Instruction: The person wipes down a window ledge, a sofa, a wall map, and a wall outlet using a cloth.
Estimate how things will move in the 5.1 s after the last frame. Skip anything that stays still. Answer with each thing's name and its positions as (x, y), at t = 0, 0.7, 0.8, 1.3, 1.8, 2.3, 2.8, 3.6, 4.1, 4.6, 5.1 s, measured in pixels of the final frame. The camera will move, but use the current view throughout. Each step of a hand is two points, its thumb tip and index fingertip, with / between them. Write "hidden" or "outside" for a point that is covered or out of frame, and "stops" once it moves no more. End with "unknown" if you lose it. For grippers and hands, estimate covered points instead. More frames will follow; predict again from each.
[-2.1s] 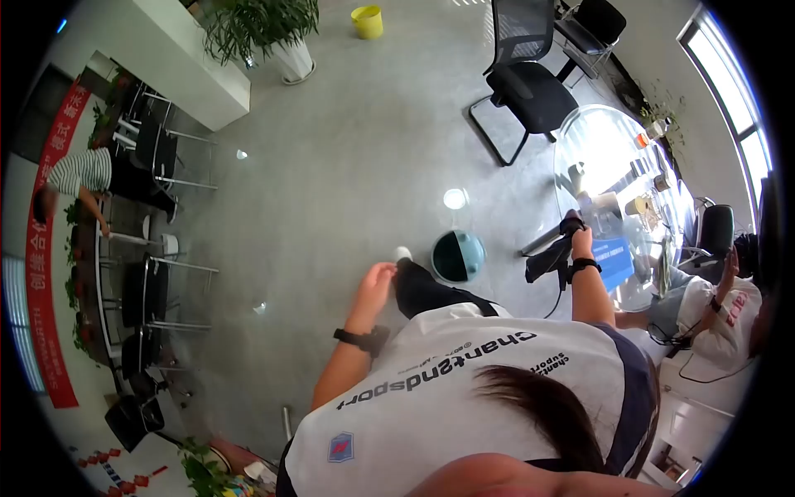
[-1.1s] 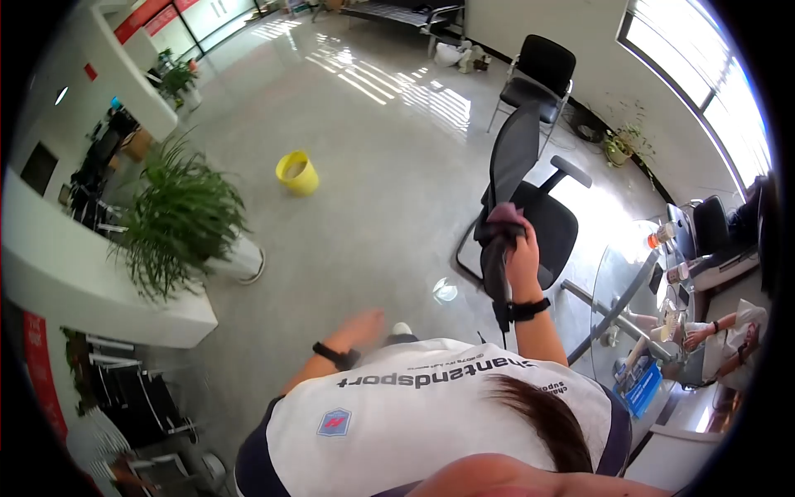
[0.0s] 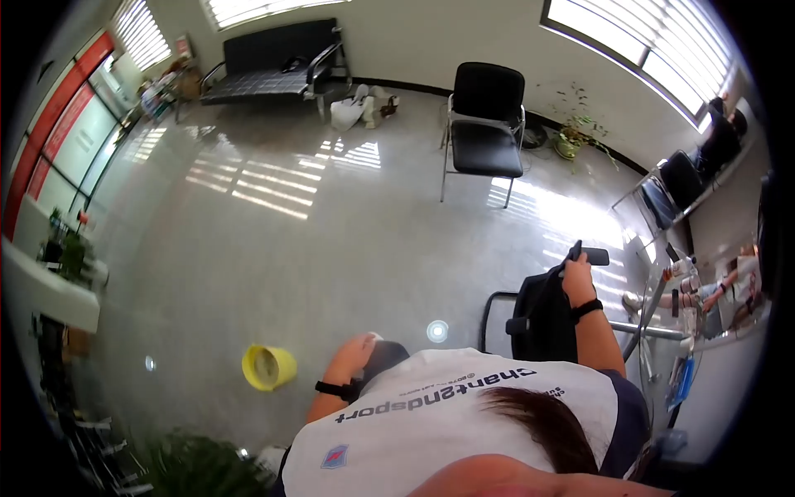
purple and gray cleaning cloth: (556, 276) (483, 235) (474, 215) (581, 224) (625, 310) (632, 400) (650, 357) (548, 315) (451, 195) (316, 132) (269, 92)
left hand: (371, 341)/(369, 337) (302, 167)/(306, 167) (291, 156)/(295, 156) (300, 148)/(304, 153) (402, 187)/(403, 193) (426, 238)/(422, 244) (457, 302)/(453, 309) (480, 275)/(483, 280) (349, 230)/(355, 230) (315, 143)/(317, 133) (266, 100)/(260, 93)
right hand: (570, 271)/(570, 270) (488, 218)/(487, 221) (497, 205)/(495, 206) (606, 219)/(615, 209) (656, 328)/(666, 321) (647, 407)/(655, 411) (658, 367)/(665, 361) (550, 334)/(550, 319) (448, 213)/(437, 193) (323, 132)/(311, 119) (278, 92)/(270, 84)

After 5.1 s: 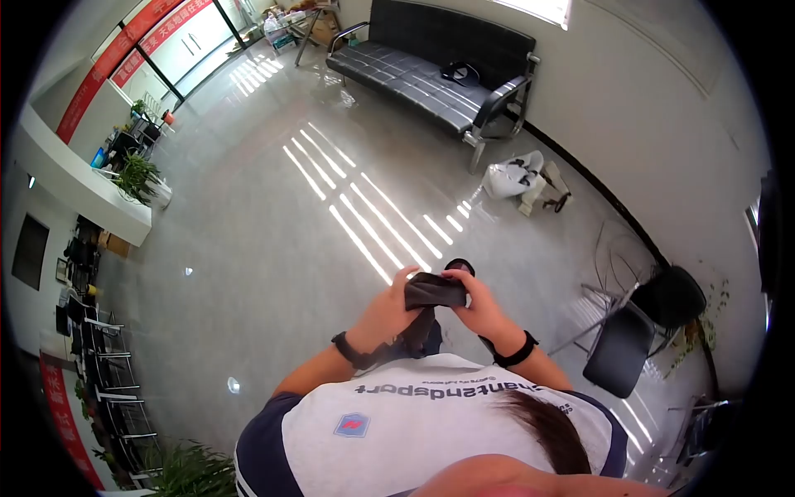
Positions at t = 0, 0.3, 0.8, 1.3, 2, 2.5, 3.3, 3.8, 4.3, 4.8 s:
purple and gray cleaning cloth: (436, 290) (417, 172) (397, 87) (314, 66) (305, 35) (296, 30) (335, 34) (353, 33) (349, 15) outside
left hand: (423, 306)/(417, 273) (399, 192)/(399, 181) (373, 87)/(370, 92) (297, 67)/(296, 70) (291, 36)/(290, 36) (272, 45)/(272, 47) (287, 23)/(289, 24) (302, 14)/(304, 15) outside/(333, 0) outside
right hand: (453, 303)/(445, 274) (436, 165)/(439, 155) (420, 80)/(417, 81) (334, 58)/(338, 60) (314, 34)/(311, 34) (303, 28)/(301, 28) (331, 33)/(338, 34) (348, 34)/(353, 32) (351, 13)/(353, 14) outside

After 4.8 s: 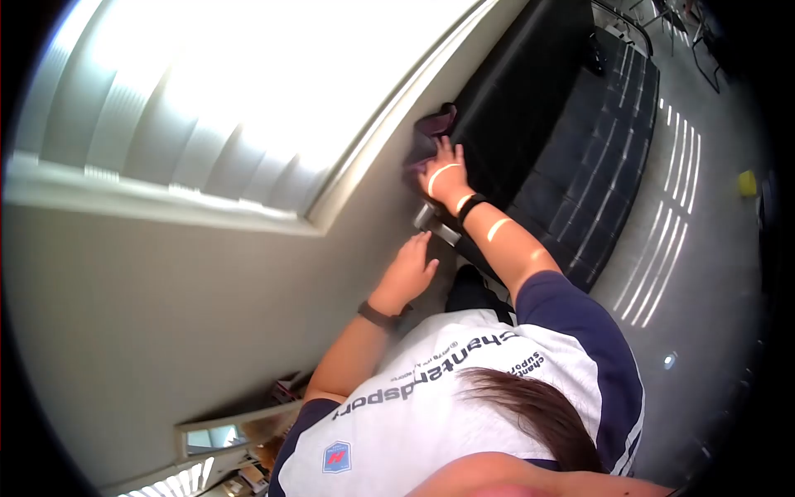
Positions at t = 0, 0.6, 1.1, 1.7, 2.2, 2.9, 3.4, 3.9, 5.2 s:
purple and gray cleaning cloth: (431, 139) (464, 97) (411, 102) (429, 159) (500, 60) (485, 101) (488, 110) (528, 51) (534, 30)
left hand: (435, 261)/(428, 232) (395, 238)/(389, 212) (351, 226)/(337, 197) (362, 243)/(349, 213) (362, 251)/(361, 227) (388, 234)/(385, 207) (470, 146)/(466, 115) (472, 146)/(469, 113) (474, 142)/(470, 110)
right hand: (423, 170)/(427, 158) (454, 116)/(460, 110) (410, 119)/(417, 105) (420, 198)/(422, 188) (481, 78)/(488, 70) (464, 112)/(473, 110) (478, 116)/(488, 113) (516, 56)/(522, 55) (519, 43)/(523, 40)

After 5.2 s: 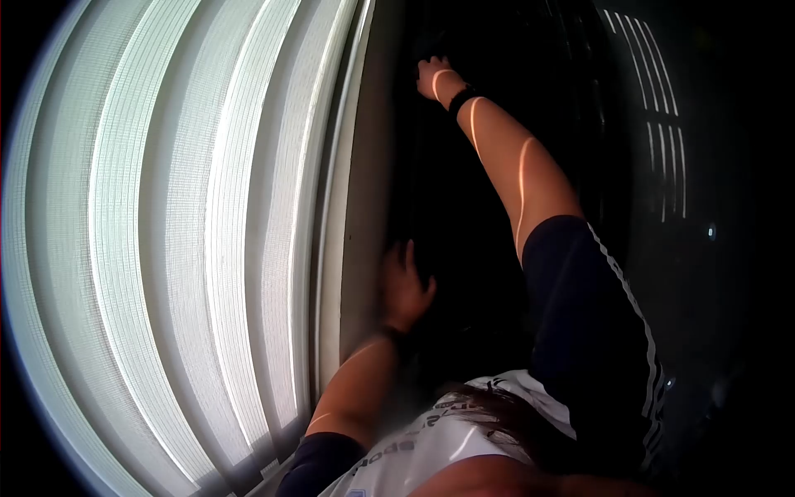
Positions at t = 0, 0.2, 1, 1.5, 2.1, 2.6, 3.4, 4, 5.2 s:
purple and gray cleaning cloth: (432, 52) (413, 118) (410, 193) (449, 217) (457, 317) (345, 362) (372, 422) (326, 366) (332, 392)
left hand: (431, 276)/(407, 241) (431, 274)/(408, 239) (429, 280)/(409, 247) (425, 277)/(406, 245) (451, 378)/(437, 348) (421, 430)/(422, 422) outside/(401, 492) (416, 496)/(412, 491) (406, 479)/(401, 474)
right hand: (423, 85)/(426, 74) (404, 157)/(410, 145) (405, 234)/(412, 224) (441, 236)/(442, 229) (448, 311)/(440, 298) (342, 374)/(339, 356) (373, 422)/(364, 424) (338, 369)/(329, 358) (345, 392)/(327, 389)

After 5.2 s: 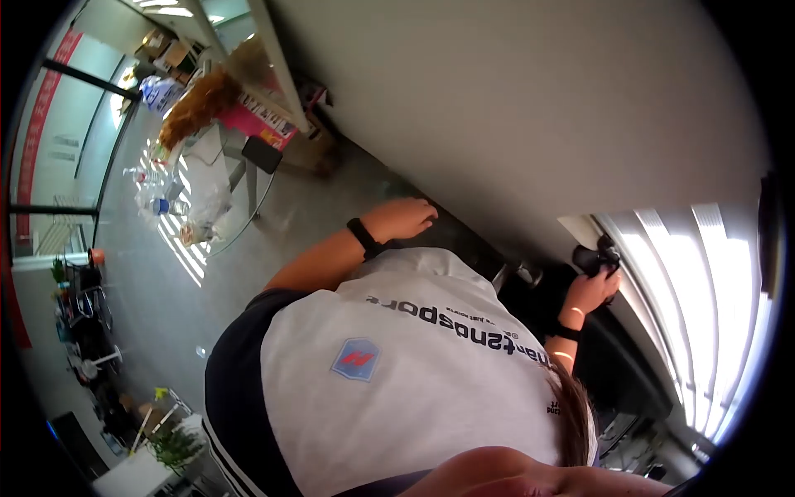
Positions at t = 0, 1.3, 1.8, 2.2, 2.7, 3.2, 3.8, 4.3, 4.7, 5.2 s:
purple and gray cleaning cloth: (596, 258) (626, 254) (628, 309) (520, 283) (450, 346) (443, 354) (454, 350) (401, 385) (355, 399) (312, 403)
left hand: (429, 224)/(431, 216) (354, 228)/(357, 218) (457, 251)/(465, 243) (450, 235)/(458, 230) (450, 243)/(455, 242) (441, 314)/(444, 312) (429, 343)/(433, 340) (418, 314)/(423, 310) (425, 318)/(428, 313) (409, 348)/(413, 343)
right hand: (594, 275)/(604, 264) (599, 254)/(614, 250) (618, 314)/(623, 312) (505, 300)/(510, 298) (445, 340)/(453, 345) (430, 363)/(436, 364) (450, 341)/(465, 339) (393, 381)/(392, 380) (338, 397)/(342, 396) (307, 404)/(311, 403)

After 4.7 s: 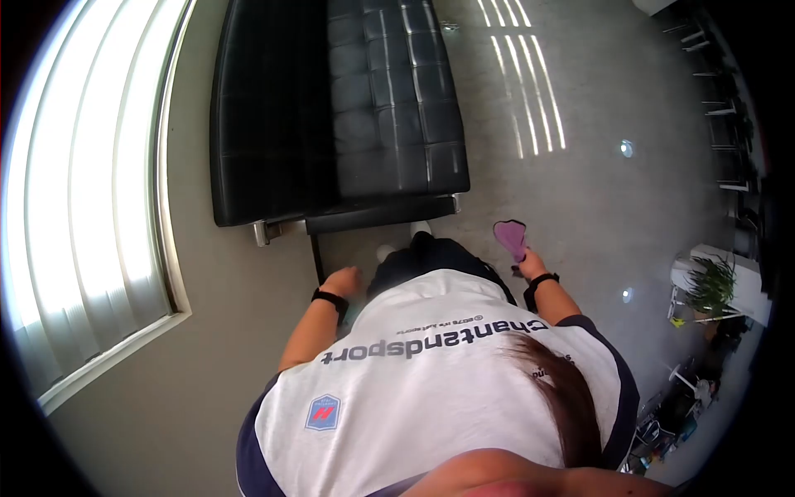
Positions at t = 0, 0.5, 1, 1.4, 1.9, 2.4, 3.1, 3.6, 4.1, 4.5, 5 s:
purple and gray cleaning cloth: (511, 239) (550, 268) (607, 249) (561, 163) (589, 91) (491, 7) outside outside outside outside outside
left hand: (360, 281)/(359, 276) (409, 252)/(404, 247) (498, 191)/(493, 189) (469, 175)/(466, 179) (444, 107)/(444, 115) (418, 59)/(418, 68) (360, 5)/(351, 13) (246, 27)/(220, 35) stops
right hand: (519, 260)/(518, 253) (555, 274)/(552, 267) (609, 247)/(605, 242) (586, 171)/(575, 160) (590, 84)/(585, 84) (510, 9)/(505, 11) outside outside outside (233, 9)/(224, 11) outside

